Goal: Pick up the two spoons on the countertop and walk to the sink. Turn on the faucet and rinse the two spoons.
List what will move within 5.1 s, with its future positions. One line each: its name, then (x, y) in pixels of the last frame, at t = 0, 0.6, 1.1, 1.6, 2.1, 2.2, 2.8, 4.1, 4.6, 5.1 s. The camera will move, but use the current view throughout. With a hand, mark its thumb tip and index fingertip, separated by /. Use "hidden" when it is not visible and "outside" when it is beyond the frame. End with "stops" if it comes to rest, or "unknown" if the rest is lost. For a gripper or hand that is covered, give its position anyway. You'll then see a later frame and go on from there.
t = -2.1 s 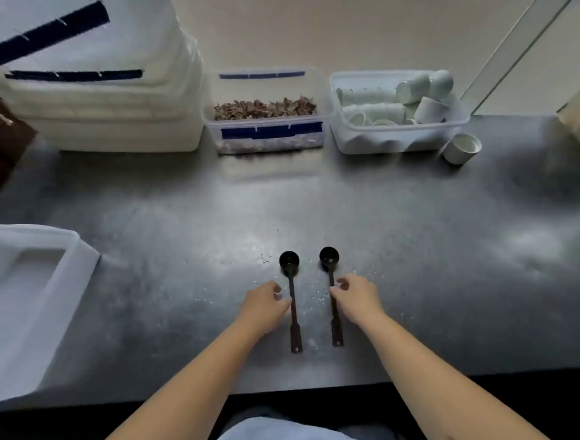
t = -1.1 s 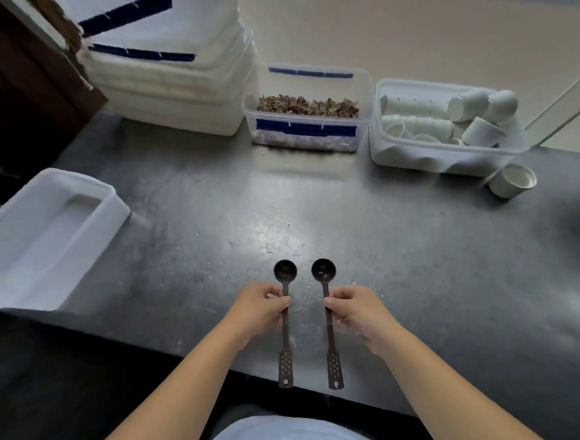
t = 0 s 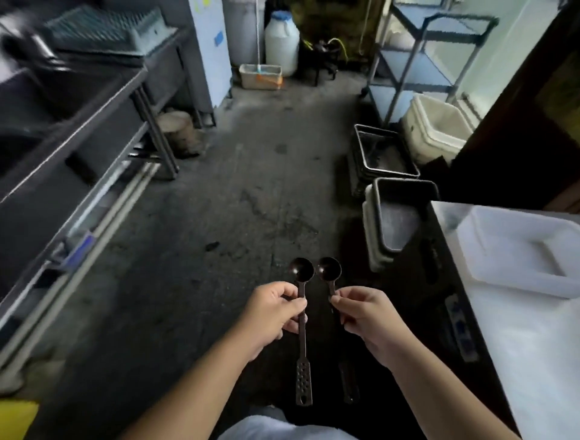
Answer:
dark long-handled measuring spoon: (303, 332) (122, 265) (62, 194) outside outside outside outside outside stops
dark long-handled measuring spoon: (339, 330) (165, 251) (98, 194) outside outside outside (3, 211) outside stops
left hand: (303, 303)/(305, 306) (121, 253)/(123, 253) (62, 202)/(59, 196) outside outside outside outside outside outside outside
right hand: (329, 302)/(329, 308) (149, 240)/(149, 244) (77, 188)/(82, 195) outside outside outside (2, 209)/outside outside outside outside

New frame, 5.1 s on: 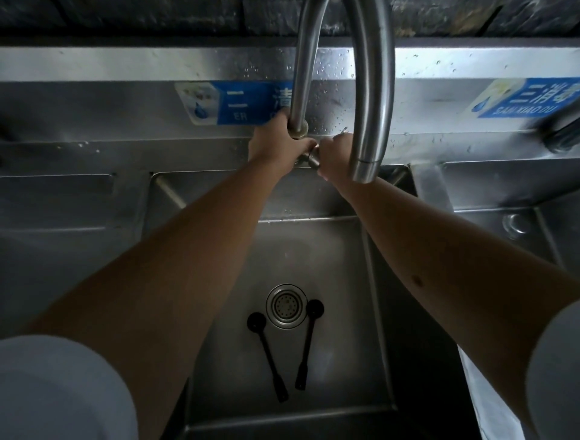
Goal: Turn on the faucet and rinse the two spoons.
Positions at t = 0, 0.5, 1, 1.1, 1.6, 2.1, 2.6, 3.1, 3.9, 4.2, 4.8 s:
dark long-handled measuring spoon: (308, 345) (308, 345) (308, 345) (309, 346) (310, 360) (334, 379) (334, 357) (323, 282) (334, 362) (336, 373) (325, 281)
left hand: (315, 140)/(304, 125) (302, 222)/(303, 220) (309, 337)/(312, 335) (310, 335)/(308, 332) (307, 334)/(312, 341) (328, 332)/(332, 335) (329, 325)/(339, 331) (317, 258)/(332, 255) (330, 319)/(340, 326) (325, 332)/(336, 341) (320, 253)/(332, 251)
right hand: (333, 142)/(328, 149) (305, 227)/(298, 240) (306, 329)/(305, 334) (312, 332)/(309, 340) (306, 350)/(304, 354) (327, 362)/(317, 369) (328, 334)/(315, 340) (317, 267)/(305, 265) (331, 344)/(316, 344) (332, 358)/(318, 356) (322, 269)/(305, 268)

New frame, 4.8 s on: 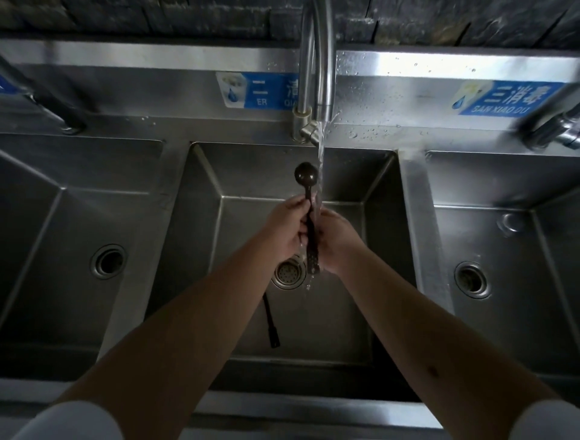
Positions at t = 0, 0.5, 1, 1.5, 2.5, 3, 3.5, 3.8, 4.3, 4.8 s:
dark long-handled measuring spoon: (310, 220) (312, 255) (320, 328) (370, 340) (461, 330) (460, 332) (466, 320) stops
left hand: (310, 203)/(320, 203) (317, 230)/(324, 236) (325, 304)/(324, 309) (374, 308)/(375, 313) (472, 323)/(471, 320) (473, 317)/(458, 313) (448, 267)/(447, 241) (333, 271)/(328, 248) (266, 298)/(259, 293) (270, 296)/(268, 296)
right hand: (309, 213)/(296, 209) (307, 252)/(305, 242) (312, 321)/(310, 309) (368, 334)/(362, 320) (469, 328)/(469, 332) (472, 323)/(476, 331) (457, 280)/(467, 250) (341, 276)/(344, 245) (277, 297)/(282, 290) (265, 303)/(266, 301)

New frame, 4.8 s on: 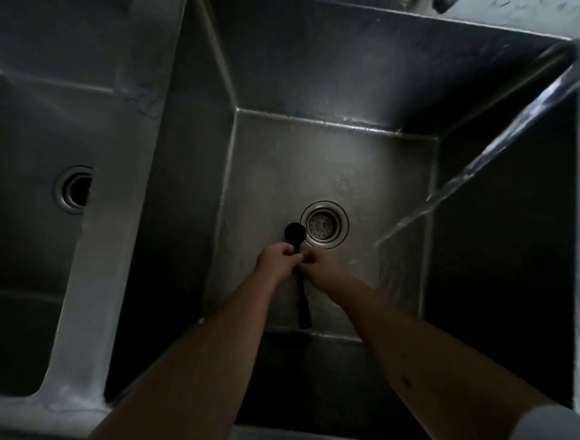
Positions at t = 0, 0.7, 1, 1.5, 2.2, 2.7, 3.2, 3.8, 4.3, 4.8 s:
dark long-handled measuring spoon: (300, 277) (394, 310) (392, 312) (397, 288) (456, 141) (408, 254) (403, 299) (478, 138) (430, 235) (420, 324)
left hand: (302, 257)/(298, 257) (384, 263)/(398, 251) (382, 251)/(382, 260) (392, 248)/(412, 258) (461, 99)/(491, 90) (410, 215)/(423, 219) (398, 263)/(417, 275) (473, 101)/(512, 98) (424, 191)/(446, 200) (413, 284)/(422, 291)
right hand: (296, 268)/(299, 267) (391, 290)/(380, 293) (390, 302)/(379, 300) (396, 269)/(387, 264) (448, 125)/(438, 117) (393, 238)/(390, 232) (400, 278)/(381, 276) (460, 124)/(452, 104) (433, 209)/(404, 202) (398, 291)/(393, 298)

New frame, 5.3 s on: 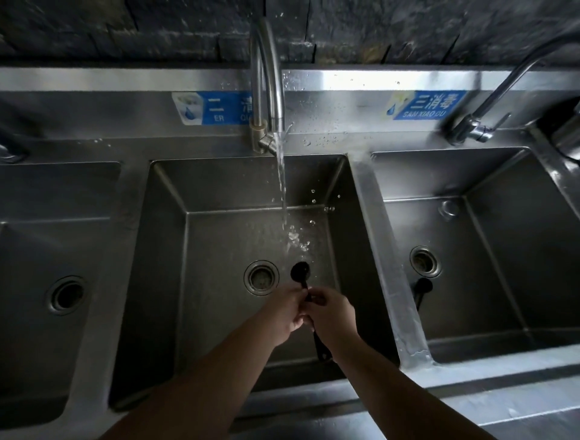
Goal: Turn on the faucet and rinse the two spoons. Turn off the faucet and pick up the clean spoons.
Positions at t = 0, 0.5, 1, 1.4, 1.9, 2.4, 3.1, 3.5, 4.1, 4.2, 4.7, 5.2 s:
dark long-handled measuring spoon: (313, 313) (378, 294) (454, 275) (410, 297) (405, 299) (416, 287) stops
left hand: (309, 294)/(314, 295) (369, 270)/(376, 266) (449, 262)/(449, 258) (410, 291)/(407, 285) (406, 286)/(393, 281) (438, 250)/(418, 232) (279, 230)/(254, 208) (267, 177)/(253, 155) (264, 158)/(267, 117) (262, 159)/(266, 116) (260, 158)/(266, 119) (269, 164)/(265, 134)
right hand: (302, 302)/(299, 299) (370, 285)/(367, 271) (449, 271)/(450, 266) (413, 290)/(409, 293) (413, 292)/(409, 298) (423, 266)/(429, 248) (269, 246)/(275, 213) (263, 185)/(267, 179) (269, 149)/(275, 129) (267, 150)/(273, 128) (273, 161)/(269, 140) (270, 167)/(269, 140)

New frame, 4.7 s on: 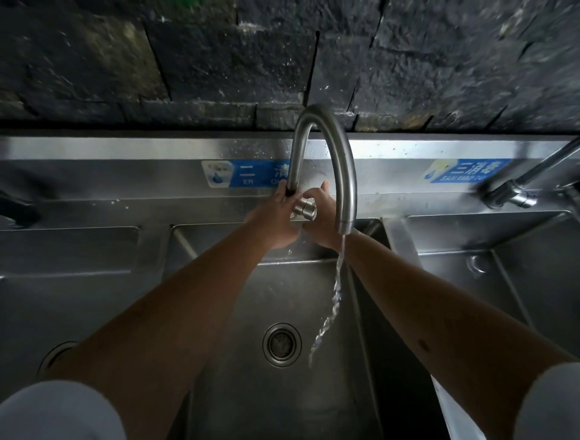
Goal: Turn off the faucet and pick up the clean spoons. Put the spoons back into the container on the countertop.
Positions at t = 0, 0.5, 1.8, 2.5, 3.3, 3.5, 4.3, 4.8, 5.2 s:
dark long-handled measuring spoon: (459, 370) (459, 370) (459, 370) (459, 370) (464, 359) (503, 360) outside outside hidden
dark long-handled measuring spoon: (470, 393) (470, 393) (470, 393) (470, 393) (470, 374) (505, 371) outside outside hidden
left hand: (294, 231)/(301, 189) (307, 244)/(301, 208) outside/(457, 350) (481, 380)/(459, 367) (459, 348)/(463, 352) (492, 342)/(505, 346) outside outside unknown
right hand: (307, 232)/(302, 208) (311, 250)/(307, 217) (490, 437)/(502, 362) (481, 386)/(479, 386) (470, 357)/(478, 367) (503, 351)/(510, 362) outside outside unknown

